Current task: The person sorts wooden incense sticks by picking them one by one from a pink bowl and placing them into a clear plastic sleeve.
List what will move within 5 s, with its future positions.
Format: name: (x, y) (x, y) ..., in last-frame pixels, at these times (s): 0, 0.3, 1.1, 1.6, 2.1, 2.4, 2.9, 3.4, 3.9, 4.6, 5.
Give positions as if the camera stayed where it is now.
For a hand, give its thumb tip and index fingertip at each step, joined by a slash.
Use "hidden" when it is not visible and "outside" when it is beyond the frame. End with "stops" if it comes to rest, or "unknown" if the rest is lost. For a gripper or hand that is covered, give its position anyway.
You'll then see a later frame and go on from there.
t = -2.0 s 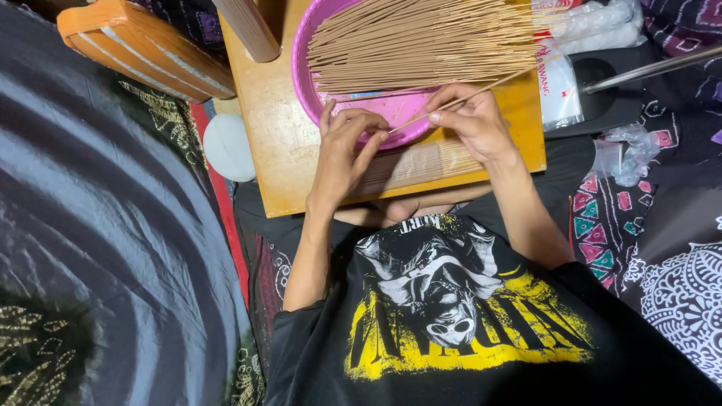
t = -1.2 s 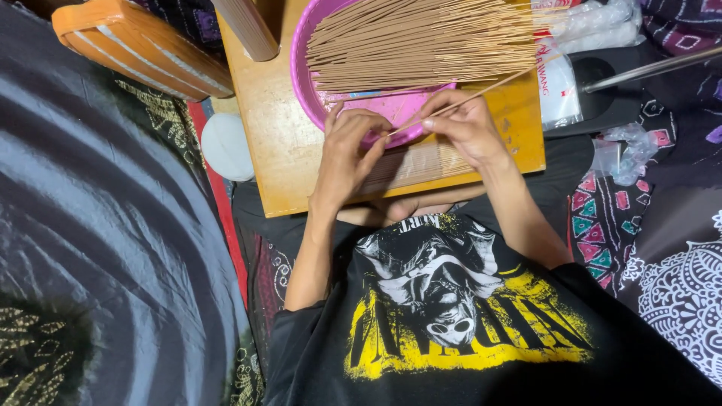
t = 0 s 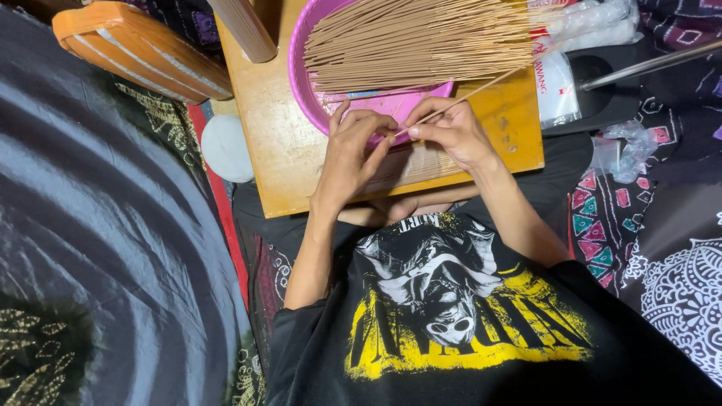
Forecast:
thin wooden incense stick: (456, 104) (448, 101) (454, 120) (412, 114) (464, 107) (427, 118) (431, 117) (432, 118) (402, 155) (445, 113) (369, 77)
left hand: (394, 141)/(395, 129) (372, 140)/(368, 124) (393, 134)/(395, 121) (342, 133)/(339, 119) (388, 149)/(388, 137) (396, 158)/(394, 142) (393, 165)/(397, 155) (396, 165)/(400, 159) (401, 167)/(406, 157) (402, 179)/(405, 170) (413, 136)/(410, 132)
right hand: (413, 135)/(410, 122) (452, 107)/(455, 89) (411, 138)/(410, 125) (482, 102)/(485, 92) (433, 130)/(432, 116) (426, 128)/(422, 116) (457, 92)/(458, 77) (447, 97)/(448, 85) (406, 141)/(407, 128) (511, 59)/(506, 47) (417, 147)/(407, 144)

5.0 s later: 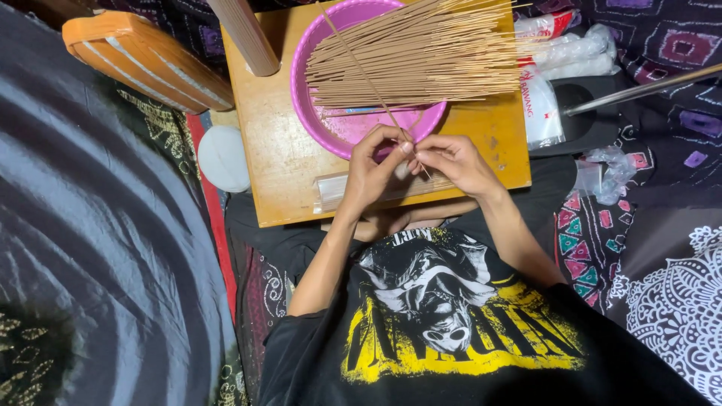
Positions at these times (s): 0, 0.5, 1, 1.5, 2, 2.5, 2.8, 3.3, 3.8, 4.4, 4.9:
thin wooden incense stick: (373, 90) (375, 124) (391, 126) (367, 138) (406, 127) (367, 142) (388, 136) (385, 136) (387, 138) (363, 141) (378, 141)
left hand: (414, 148)/(411, 144) (385, 127)/(382, 122) (361, 121)/(357, 114) (428, 150)/(425, 140) (346, 127)/(341, 120) (424, 151)/(419, 143) (394, 139)/(389, 132) (377, 140)/(371, 133) (395, 143)/(390, 134) (391, 145)/(386, 137) (385, 144)/(380, 135)
right hand: (418, 158)/(407, 155) (445, 154)/(440, 145) (462, 148)/(458, 139) (437, 155)/(431, 151) (479, 140)/(476, 133) (432, 153)/(426, 150) (455, 143)/(450, 140) (451, 146)/(447, 140) (450, 143)/(446, 138) (442, 147)/(438, 147) (454, 141)/(449, 139)

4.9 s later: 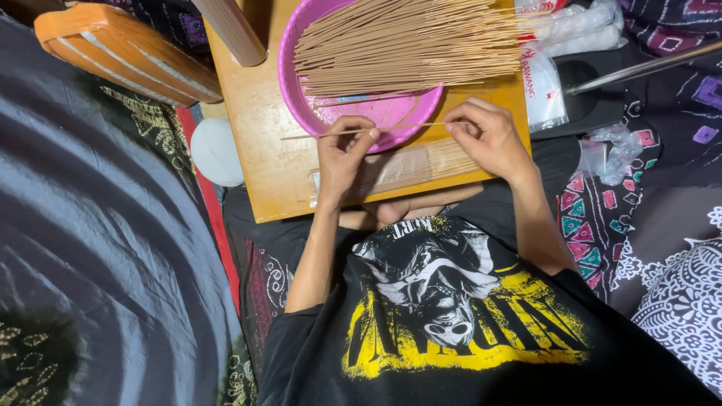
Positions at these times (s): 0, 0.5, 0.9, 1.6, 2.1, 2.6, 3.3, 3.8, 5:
thin wooden incense stick: (372, 130) (375, 127) (349, 146) (392, 119) (350, 138) (387, 118) (361, 84) (410, 127) (475, 94)
left hand: (379, 133)/(373, 124) (364, 131)/(358, 124) (411, 146)/(404, 135) (338, 126)/(330, 120) (409, 142)/(404, 132) (319, 103)/(314, 99) (408, 135)/(408, 139) (414, 158)/(412, 146) (381, 142)/(380, 138)
right hand: (450, 128)/(445, 126) (453, 126)/(448, 122) (426, 140)/(422, 137) (467, 118)/(464, 116) (428, 139)/(423, 139) (467, 141)/(462, 138) (416, 146)/(417, 128) (407, 141)/(407, 130) (430, 117)/(427, 110)

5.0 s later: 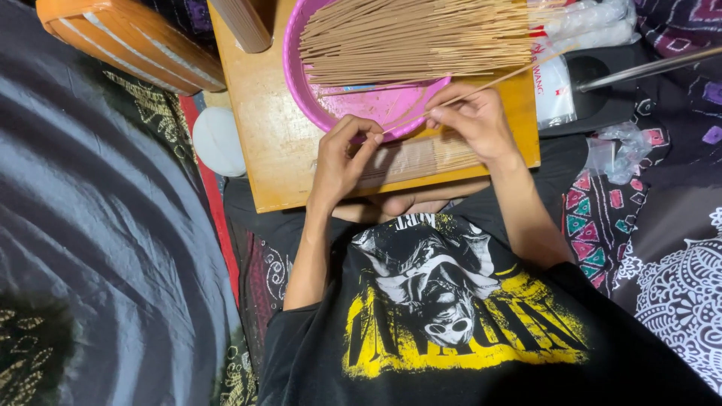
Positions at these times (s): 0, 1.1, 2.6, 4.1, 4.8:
thin wooden incense stick: (478, 90) (438, 104) (488, 90) (438, 106) (510, 89)
left hand: (382, 138)/(382, 134) (358, 136)/(357, 132) (394, 143)/(396, 141) (350, 142)/(348, 136) (367, 140)/(366, 139)
right hand: (433, 113)/(429, 106) (460, 104)/(463, 87) (418, 136)/(418, 124) (515, 89)/(519, 77) (466, 106)/(464, 95)

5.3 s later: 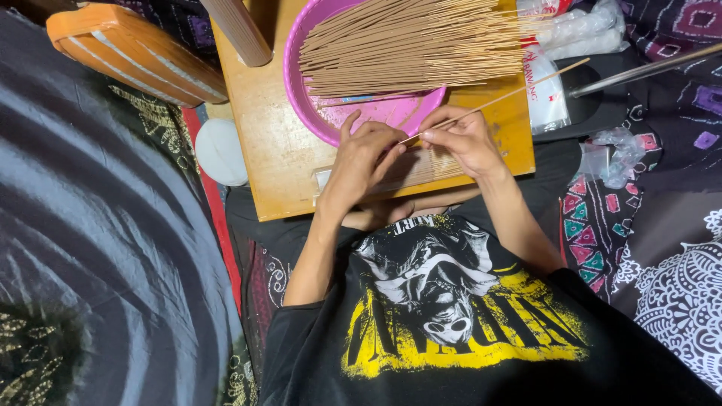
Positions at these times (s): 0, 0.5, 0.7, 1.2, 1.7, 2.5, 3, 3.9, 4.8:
thin wooden incense stick: (494, 101) (451, 116) (435, 122) (393, 106) (368, 105) (360, 128) (350, 139) (380, 142) (400, 130)
left hand: (401, 150)/(404, 141) (382, 157)/(384, 150) (396, 153)/(400, 150) (370, 144)/(378, 141) (383, 124)/(385, 111) (389, 136)/(392, 131) (367, 140)/(368, 136) (354, 144)/(353, 139) (336, 141)/(331, 136)
right hand: (426, 138)/(425, 128) (445, 121)/(445, 112) (422, 137)/(421, 127) (483, 94)/(481, 86) (419, 154)/(407, 150) (433, 151)/(425, 145) (439, 158)/(437, 150) (485, 128)/(482, 143) (502, 123)/(505, 120)

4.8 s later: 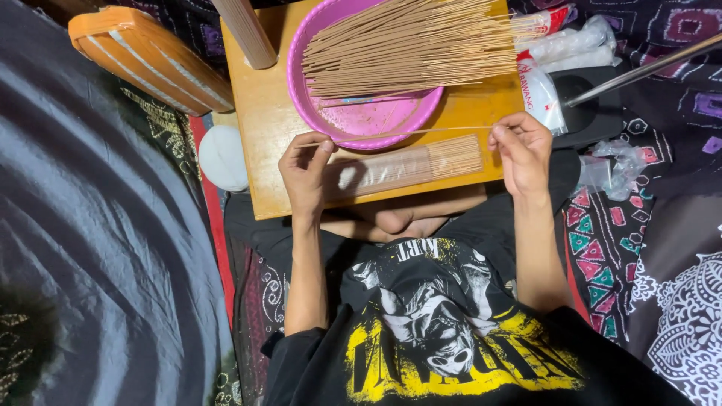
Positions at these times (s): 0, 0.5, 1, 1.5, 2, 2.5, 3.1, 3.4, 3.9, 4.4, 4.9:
thin wooden incense stick: (395, 133) (356, 158) (416, 133) (362, 157) (395, 148) (359, 164) (382, 171) (436, 141) (385, 164) (425, 143) (379, 164)
left hand: (332, 142)/(328, 138) (400, 159)/(397, 150) (338, 147)/(334, 143) (392, 158)/(387, 149) (359, 155)/(353, 150) (401, 161)/(396, 151) (422, 168)/(417, 157) (367, 159)/(362, 151) (411, 166)/(405, 156) (360, 160)/(354, 153) (408, 165)/(403, 156)
right hand: (495, 128)/(497, 125) (442, 146)/(442, 150) (509, 121)/(512, 117) (450, 143)/(451, 138) (494, 129)/(496, 128) (460, 140)/(458, 136) (446, 155)/(440, 150) (514, 125)/(506, 125) (453, 143)/(449, 155) (506, 125)/(499, 134) (436, 153)/(435, 152)

